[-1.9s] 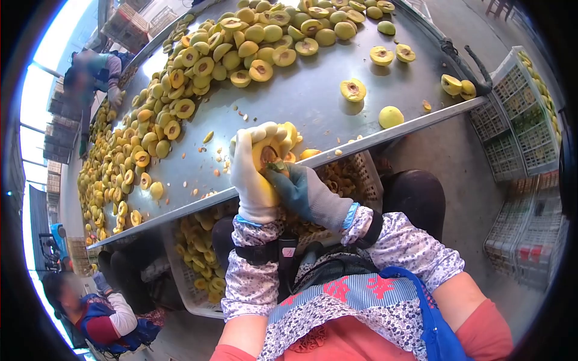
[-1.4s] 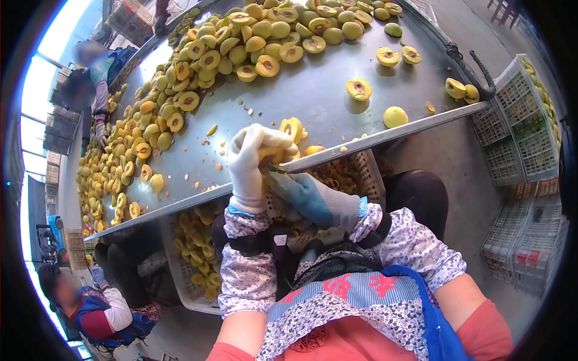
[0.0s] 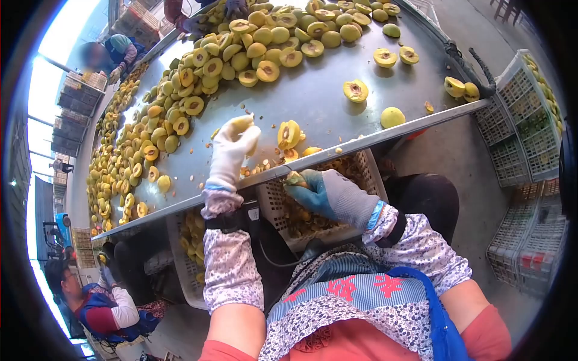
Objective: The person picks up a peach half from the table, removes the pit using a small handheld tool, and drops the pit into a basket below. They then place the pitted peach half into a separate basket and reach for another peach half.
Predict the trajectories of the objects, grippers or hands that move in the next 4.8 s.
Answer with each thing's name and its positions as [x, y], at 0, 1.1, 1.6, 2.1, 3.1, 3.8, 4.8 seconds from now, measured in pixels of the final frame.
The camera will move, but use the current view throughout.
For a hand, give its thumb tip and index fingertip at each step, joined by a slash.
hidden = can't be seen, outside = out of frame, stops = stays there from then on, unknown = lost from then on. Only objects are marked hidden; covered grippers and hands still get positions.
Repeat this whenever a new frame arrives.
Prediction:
small metal pitting tool: [294, 177] [282, 161] [280, 172] [284, 195] [307, 157] [290, 142] [290, 158]
yellow peach half: [241, 127] [271, 147] [268, 158] [252, 167] hidden hidden hidden
yellow peach half: [288, 134] [288, 134] [288, 134] [288, 134] [288, 138] [273, 136] [280, 146]
left hand: [253, 129]/[252, 121] [237, 128]/[268, 118] [251, 131]/[281, 147] [218, 148]/[248, 147] [286, 126]/[281, 120] [250, 123]/[268, 111] [259, 124]/[275, 123]
right hand: [291, 190]/[298, 190] [273, 175]/[273, 178] [292, 188]/[285, 200] [283, 196]/[283, 203] [301, 168]/[306, 166] [283, 151]/[286, 154] [280, 166]/[278, 172]

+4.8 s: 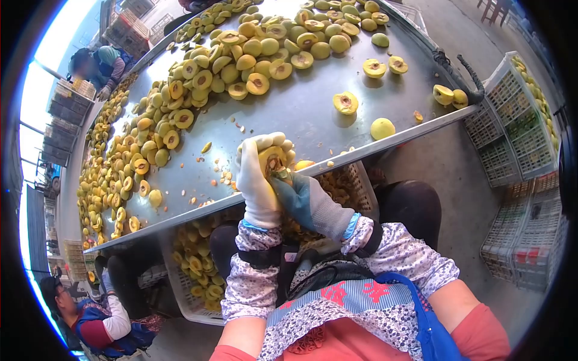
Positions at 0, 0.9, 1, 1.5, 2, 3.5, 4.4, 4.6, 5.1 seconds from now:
small metal pitting tool: [283, 173] [278, 180] [279, 182] [274, 186] [277, 187] [323, 137] [272, 138] [279, 158] [357, 125]
left hand: [252, 141]/[268, 140] [261, 141]/[280, 148] [261, 139]/[280, 146] [257, 137]/[282, 152] [260, 140]/[288, 156] [168, 191]/[167, 189] [268, 162]/[277, 154] [266, 188]/[280, 174] [322, 123]/[318, 103]
right hand: [274, 182]/[271, 187] [272, 191]/[272, 210] [272, 188]/[275, 204] [273, 187]/[284, 212] [273, 191]/[285, 212] [318, 142]/[313, 174] [270, 151]/[281, 159] [282, 170]/[288, 175] [347, 132]/[339, 149]

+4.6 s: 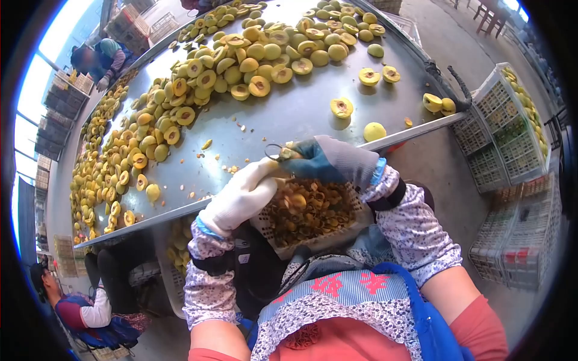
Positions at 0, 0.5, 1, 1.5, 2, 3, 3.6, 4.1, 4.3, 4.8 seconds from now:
small metal pitting tool: [282, 153] [354, 126] [384, 107] [358, 104] [328, 103] [300, 184] [275, 161] [319, 202] [293, 196] [281, 166]
yellow-green peach half: hidden hidden hidden hidden hidden [232, 145] [264, 150] [258, 152] [266, 155] [263, 158]
small peach half with pit: [391, 74] [391, 74] [379, 81] hidden hidden hidden hidden hidden hidden hidden
left hand: [269, 180]/[282, 168] [322, 124]/[318, 106] [375, 88]/[381, 78] [298, 45]/[282, 41] [221, 50]/[208, 45] [225, 140]/[235, 120] [232, 135]/[269, 124] [232, 136]/[260, 126] [242, 139]/[270, 128] [259, 143]/[270, 131]
right hand: [285, 163]/[288, 169] [345, 131]/[337, 146] [367, 114]/[365, 112] [341, 112]/[343, 111] [311, 113]/[313, 118] [298, 198]/[297, 190] [271, 171]/[272, 167] [314, 212]/[314, 234] [295, 204]/[291, 230] [276, 173]/[280, 175]

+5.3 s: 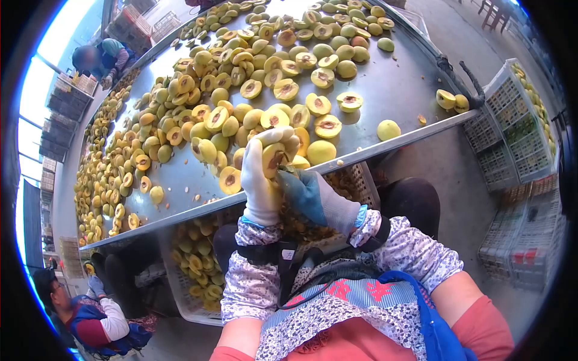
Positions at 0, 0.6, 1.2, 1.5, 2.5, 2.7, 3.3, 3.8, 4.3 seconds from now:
small metal pitting tool: [285, 168] [277, 186] [307, 208] [293, 198] [272, 174] [272, 177] [275, 185] [276, 182] [286, 183]
yellow-green peach half: [275, 159] [279, 169] [193, 204] hidden hidden hidden hidden hidden hidden
orange-yellow peach half: [230, 180] [230, 180] [230, 180] [231, 180] [253, 166] [259, 169] [268, 172] [268, 170] [281, 173]
left hand: [256, 143]/[280, 135] [263, 140]/[289, 149] [173, 187]/[182, 183] [228, 176]/[211, 171] [224, 151]/[243, 141] [232, 152]/[252, 143] [246, 148]/[270, 154] [241, 147]/[268, 148] [277, 147]/[291, 149]
right hand: [278, 175]/[277, 194] [279, 185]/[294, 217] [304, 220]/[313, 218] [293, 210]/[302, 203] [265, 183]/[268, 181] [265, 185]/[267, 186] [265, 191]/[264, 203] [271, 190]/[276, 188] [282, 194]/[287, 191]

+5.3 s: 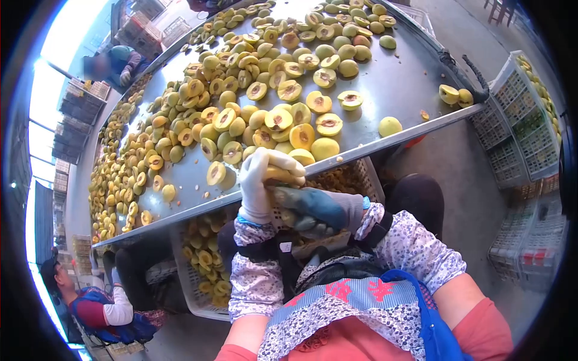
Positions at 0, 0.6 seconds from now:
left hand: [260, 149]/[284, 163] [248, 159]/[275, 169]
right hand: [277, 193]/[290, 218] [277, 213]/[283, 232]

